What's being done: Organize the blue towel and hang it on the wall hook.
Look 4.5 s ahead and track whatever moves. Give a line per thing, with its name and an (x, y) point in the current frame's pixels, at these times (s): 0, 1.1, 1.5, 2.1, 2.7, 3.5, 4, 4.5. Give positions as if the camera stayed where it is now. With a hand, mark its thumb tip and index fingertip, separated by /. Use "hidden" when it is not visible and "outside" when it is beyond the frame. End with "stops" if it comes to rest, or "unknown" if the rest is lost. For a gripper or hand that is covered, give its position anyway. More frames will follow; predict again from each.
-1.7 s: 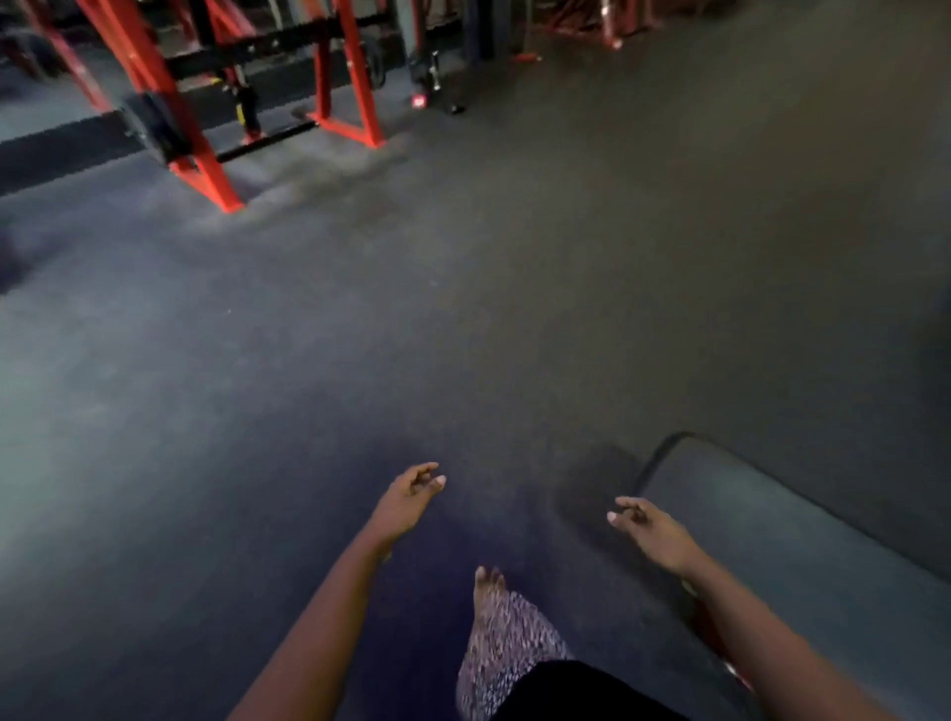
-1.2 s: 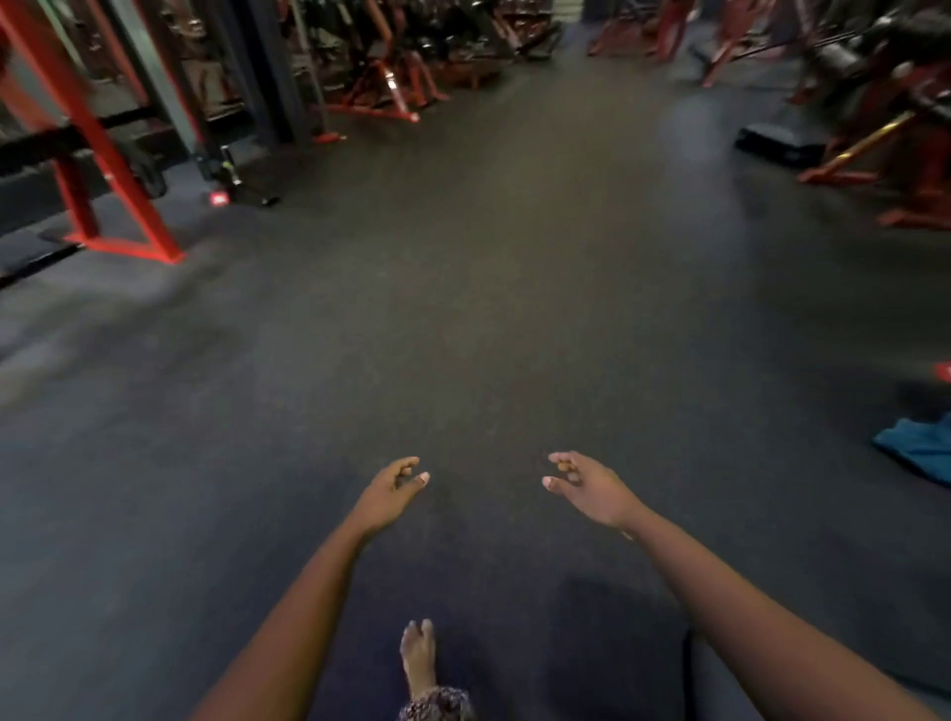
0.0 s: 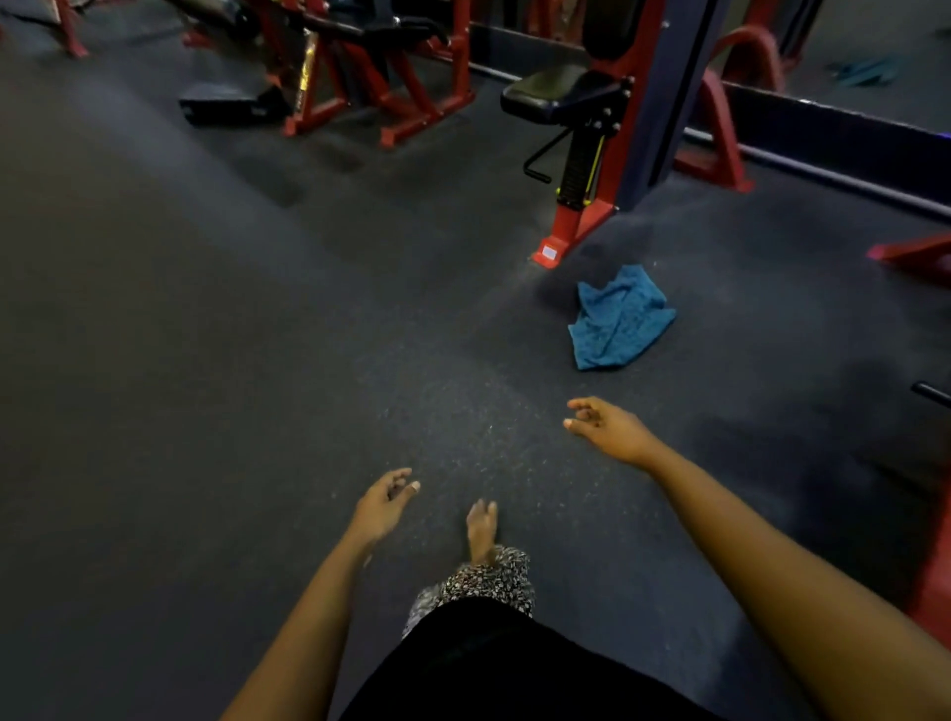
blue towel: (620, 318) (620, 318) (626, 289) (624, 202) (567, 205) (473, 556) outside outside
left hand: (420, 474)/(416, 463) (564, 307)/(566, 307) (592, 270)/(597, 268) (631, 127)/(633, 126) (606, 107)/(603, 133) (563, 540)/(569, 537) outside unknown
right hand: (567, 413)/(571, 398) (597, 345)/(595, 364) (632, 282)/(633, 294) (652, 94)/(649, 103) (619, 166)/(610, 159) (428, 669)/(440, 669) outside unknown

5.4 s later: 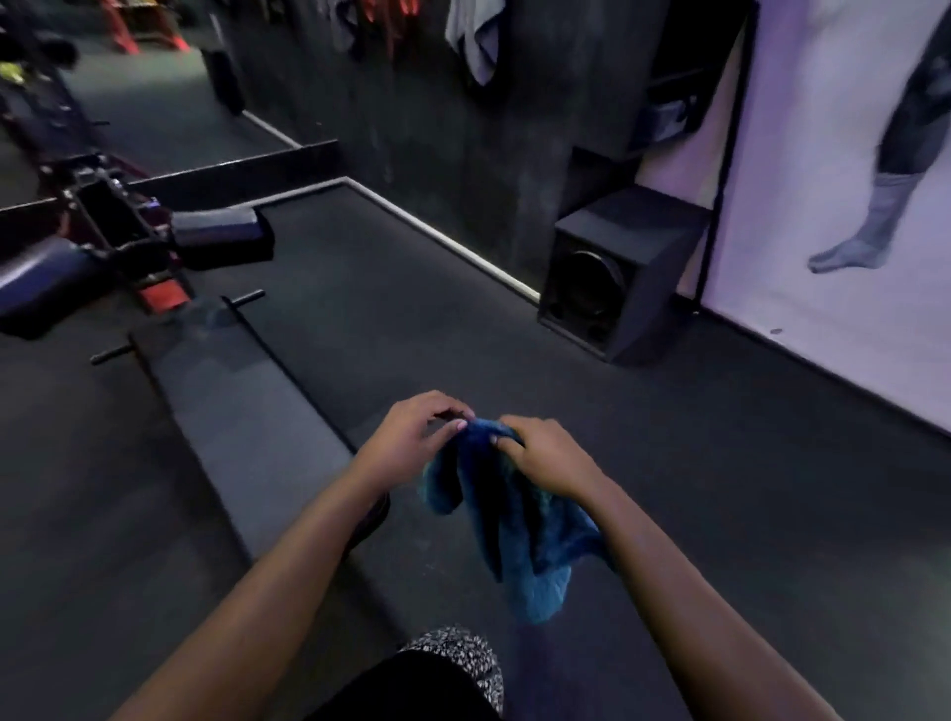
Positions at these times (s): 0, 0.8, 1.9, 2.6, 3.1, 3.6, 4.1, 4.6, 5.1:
blue towel: (513, 505) (489, 269) (332, 87) (320, 33) (317, 3) outside outside outside outside
left hand: (462, 418)/(465, 412) (410, 262)/(409, 269) (305, 72)/(309, 69) (328, 6)/(328, 6) outside outside outside outside outside
right hand: (493, 432)/(497, 441) (493, 238)/(485, 242) (340, 57)/(336, 60) outside outside outside outside outside outside

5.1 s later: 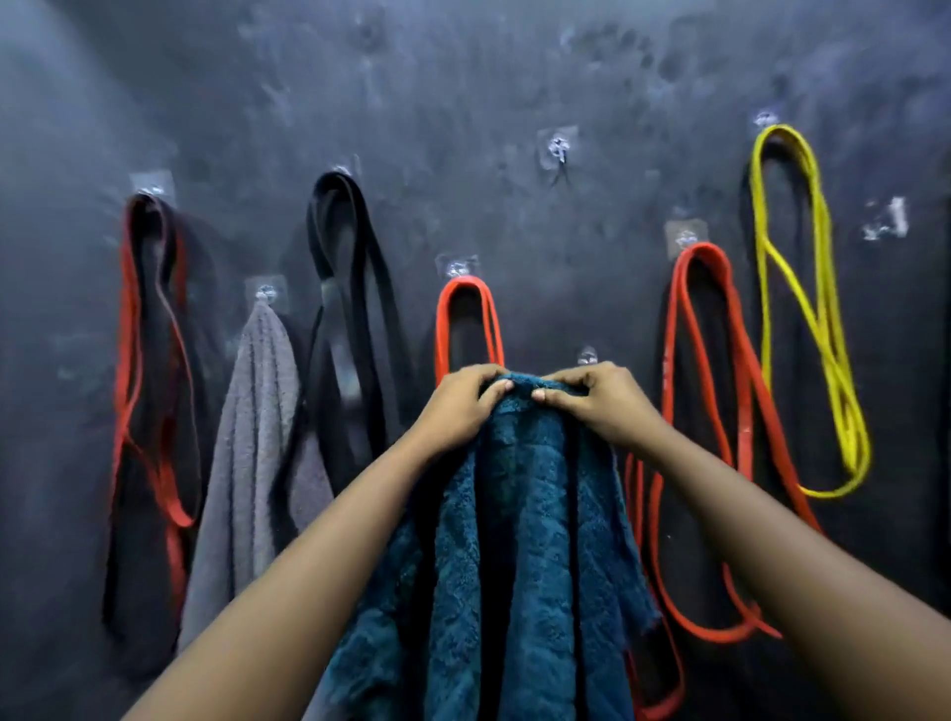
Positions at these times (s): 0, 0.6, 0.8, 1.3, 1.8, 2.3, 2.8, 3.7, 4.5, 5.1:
blue towel: (505, 557) (516, 608) (513, 602) (524, 592) (534, 596) (596, 568) (604, 540) (627, 563) (610, 428) (610, 428)
red resistance band: (646, 595) (634, 534) (633, 528) (639, 519) (648, 526) (712, 548) (700, 526) (725, 539) (620, 242) (586, 154)
left hand: (509, 379)/(517, 382) (512, 423)/(520, 424) (515, 422)/(521, 421) (523, 417)/(528, 418) (538, 413)/(545, 412) (593, 380)/(593, 373) (585, 373)/(578, 366) (649, 393)/(621, 381) (577, 255)/(586, 264) (549, 138)/(544, 137)
right hand: (535, 395)/(530, 386) (602, 390)/(613, 375) (621, 367)/(621, 359) (611, 369)/(602, 361) (636, 398)/(613, 397) (610, 408)/(603, 408) (618, 370)/(613, 358) (648, 393)/(626, 391) (630, 220)/(615, 205) (604, 153)/(605, 137)

